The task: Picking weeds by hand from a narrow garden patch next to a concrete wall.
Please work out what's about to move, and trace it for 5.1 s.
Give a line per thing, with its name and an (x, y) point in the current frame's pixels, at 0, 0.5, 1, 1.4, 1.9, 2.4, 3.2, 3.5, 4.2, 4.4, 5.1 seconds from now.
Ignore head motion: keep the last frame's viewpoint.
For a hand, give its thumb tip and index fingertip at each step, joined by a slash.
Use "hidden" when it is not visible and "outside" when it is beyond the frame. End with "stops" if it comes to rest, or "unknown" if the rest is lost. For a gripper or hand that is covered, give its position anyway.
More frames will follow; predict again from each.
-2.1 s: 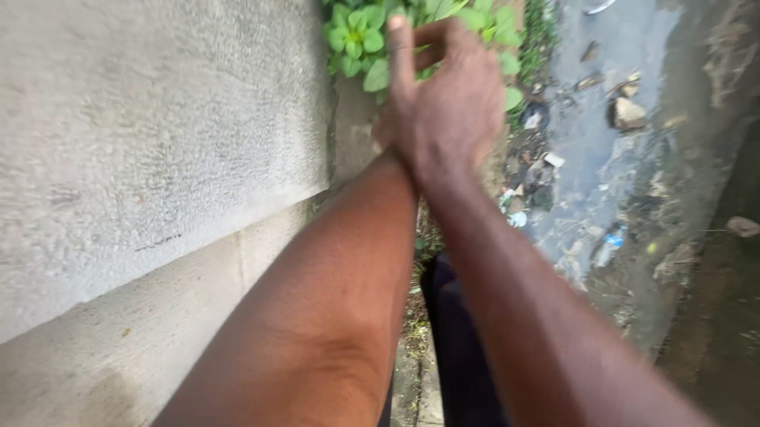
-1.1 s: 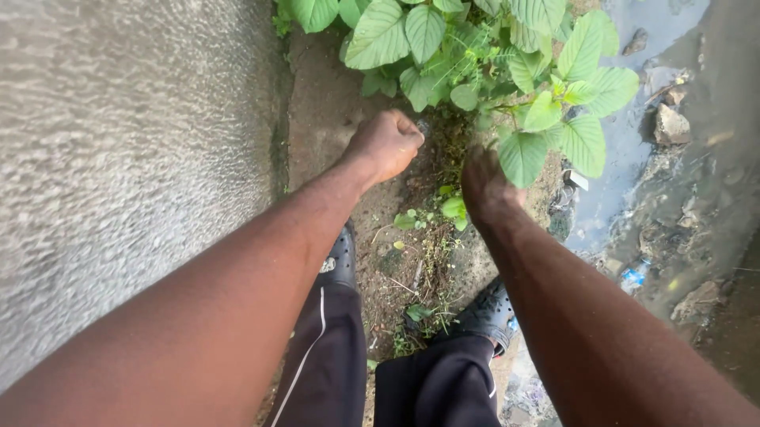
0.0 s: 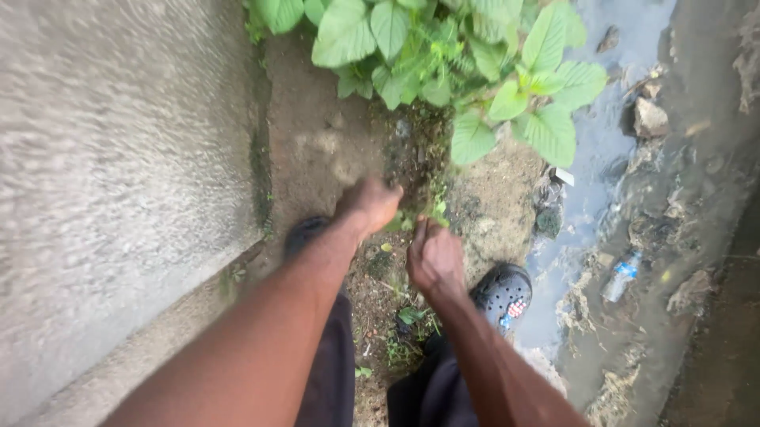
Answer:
bunch of leafy green weeds: (430, 218) (390, 204) (361, 219) (323, 228) (340, 234) (392, 250) (380, 245) (387, 236) (396, 253) (394, 252) (395, 222)
left hand: (401, 189)/(383, 194) (381, 150)/(396, 174) (367, 163)/(372, 169) (383, 201)/(361, 198) (375, 244)/(371, 234) (398, 198)/(411, 207) (375, 199)/(381, 218) (388, 186)/(384, 203) (404, 176)/(394, 196) (405, 193)/(409, 204) (413, 187)/(394, 193)
right hand: (422, 213)/(417, 238) (379, 206)/(392, 189) (444, 160)/(455, 169) (433, 212)/(436, 219) (440, 199)/(440, 223) (458, 172)/(432, 181) (417, 216)/(464, 228) (441, 217)/(442, 232) (406, 197)/(402, 208) (395, 220)/(400, 218) (412, 198)/(410, 207)

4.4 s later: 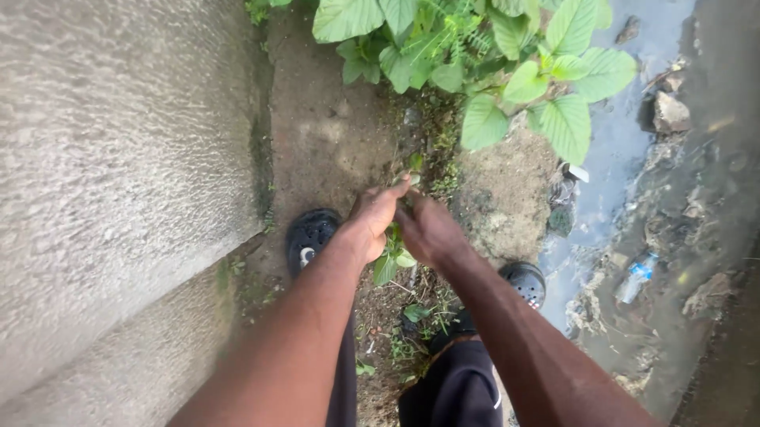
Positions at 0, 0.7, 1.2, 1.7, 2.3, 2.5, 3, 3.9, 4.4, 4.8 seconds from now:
bunch of leafy green weeds: (392, 243) (395, 211) (335, 212) (327, 190) (331, 206) (336, 201) (344, 223) (350, 214) (397, 249) (365, 208)
left hand: (407, 180)/(410, 193) (416, 173)/(395, 180) (385, 178)/(358, 168) (384, 169)/(365, 145) (377, 189)/(353, 155) (386, 176)/(362, 154) (387, 200)/(367, 177) (381, 185)/(359, 180) (403, 181)/(412, 197) (333, 153)/(356, 184)
right hand: (394, 209)/(400, 207) (413, 185)/(411, 195) (426, 203)/(428, 220) (411, 214)/(421, 226) (436, 215)/(440, 217) (436, 217)/(438, 219) (442, 226)/(449, 241) (474, 121)/(475, 131) (400, 211)/(409, 225) (411, 160)/(461, 115)

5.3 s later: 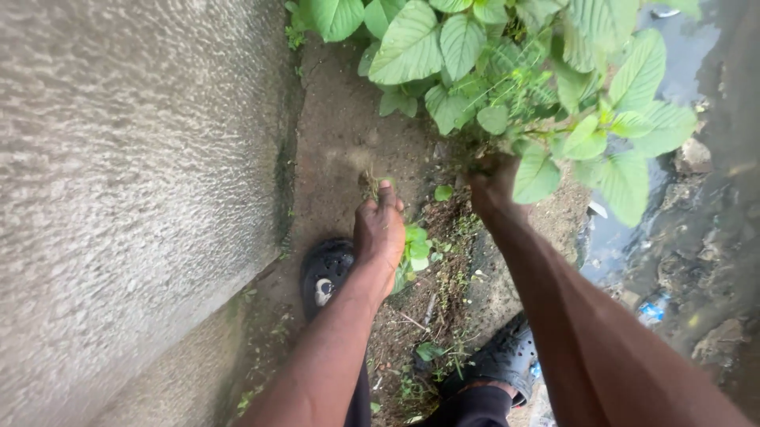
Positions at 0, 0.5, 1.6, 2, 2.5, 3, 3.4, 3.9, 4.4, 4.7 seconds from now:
bunch of leafy green weeds: (404, 240) (408, 272) (369, 186) (377, 183) (377, 183) (368, 187) (371, 270) (350, 180) (385, 150) (381, 179)
weed with large pointed pale leaves: (603, 128) (603, 128) (603, 128) (603, 128) (603, 128) (603, 128) (603, 128) (603, 128) (539, 227) (474, 241)
left hand: (384, 181)/(401, 214) (419, 183)/(414, 205) (365, 143)/(368, 172) (378, 135)/(381, 169) (382, 172)/(381, 165) (369, 176)/(372, 172) (370, 198)/(393, 234) (374, 135)/(377, 128) (435, 106)/(419, 89) (398, 126)/(394, 139)
right hand: (473, 170)/(473, 164) (414, 232)/(411, 223) (505, 77)/(521, 63) (478, 96)/(506, 76) (439, 124)/(429, 116) (425, 160)/(428, 166) (393, 236)/(386, 254) (449, 134)/(449, 76) (468, 124)/(477, 144) (467, 144)/(472, 165)

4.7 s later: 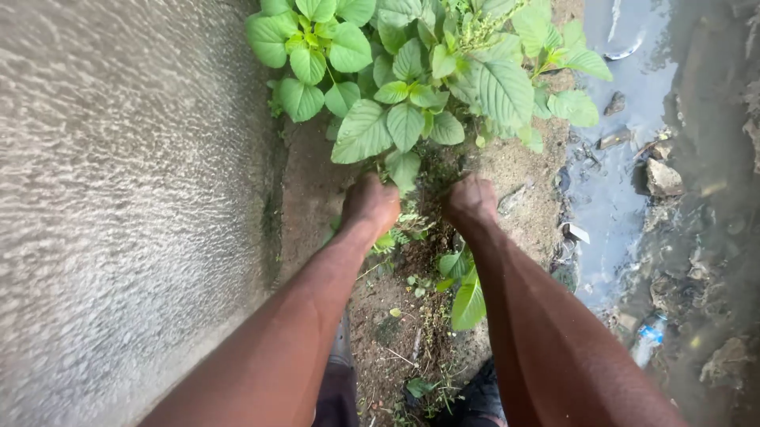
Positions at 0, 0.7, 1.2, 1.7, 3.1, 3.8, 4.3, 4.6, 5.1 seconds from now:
bunch of leafy green weeds: (380, 231) (385, 315) (387, 362) (336, 331) (360, 280) (333, 273) (349, 262) (340, 253) (330, 248)
weed with large pointed pale leaves: (470, 279) outside hidden hidden hidden hidden hidden hidden hidden
weed with round bright green leaves: (311, 42) (311, 42) (311, 42) (311, 42) (311, 42) (457, 37) (445, 97) (481, 164) (455, 211)
left hand: (391, 185)/(388, 196) (384, 237)/(376, 242) (363, 289)/(383, 305) (348, 230)/(333, 268) (349, 219)/(362, 215) (309, 207)/(299, 209) (321, 191)/(306, 198) (316, 173)/(308, 181) (317, 178)/(303, 181)
right hand: (453, 194)/(460, 212) (443, 266)/(436, 315) (413, 351)/(408, 310) (496, 284)/(492, 282) (355, 246)/(354, 231) (404, 138)/(383, 77) (377, 163)/(356, 127) (360, 184)/(379, 184) (360, 157)/(377, 167)

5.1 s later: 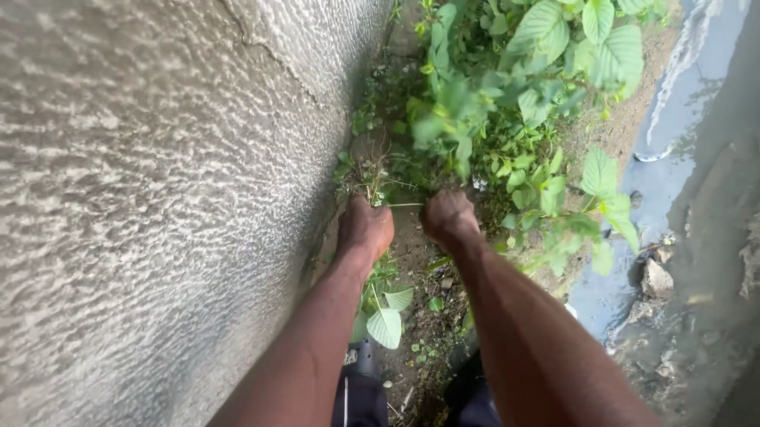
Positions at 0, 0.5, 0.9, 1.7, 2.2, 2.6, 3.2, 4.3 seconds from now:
bunch of leafy green weeds: (378, 275) (378, 288) (399, 336) (395, 315) (393, 314) (395, 305) (400, 290) (387, 283)
weed with round bright green leaves: (496, 276) (465, 315) hidden hidden hidden hidden hidden hidden
left hand: (384, 213)/(365, 209) (381, 212)/(359, 210) (384, 239)/(371, 254) (383, 243)/(366, 253) (384, 238)/(355, 254) (400, 232)/(367, 253) (406, 218)/(379, 229) (389, 197)/(370, 213)
right hand: (418, 199)/(427, 208) (445, 197)/(440, 201) (392, 243)/(394, 254) (423, 207)/(434, 206) (419, 194)/(428, 204) (425, 197)/(430, 209) stops

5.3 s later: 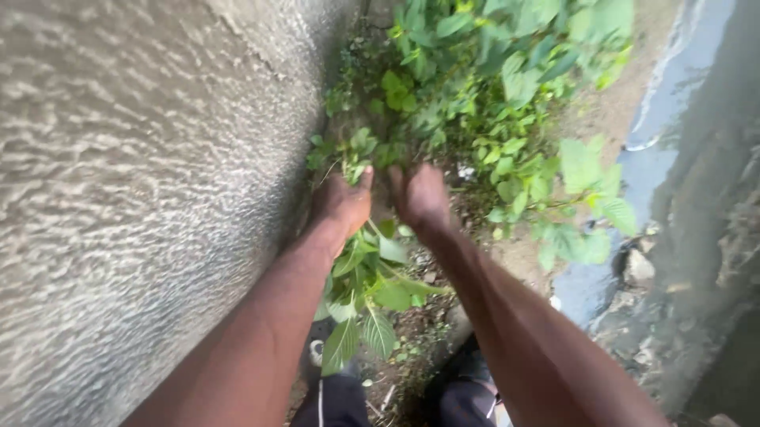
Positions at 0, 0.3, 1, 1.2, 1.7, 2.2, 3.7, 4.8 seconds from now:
bunch of leafy green weeds: (366, 267) (383, 300) (374, 261) (371, 255) (375, 269) (384, 268) (383, 273) (353, 217)
left hand: (373, 170)/(349, 185) (378, 187)/(359, 212) (369, 182)/(341, 187) (377, 166)/(347, 177) (374, 181)/(346, 198) (381, 174)/(354, 190) (390, 183)/(365, 196) (382, 131)/(351, 131)
right hand: (395, 166)/(394, 180) (463, 180)/(424, 212) (425, 185)/(427, 164) (411, 171)/(414, 184) (427, 172)/(416, 197) (420, 194)/(427, 202) (396, 208)/(401, 208) (401, 176)/(406, 185)

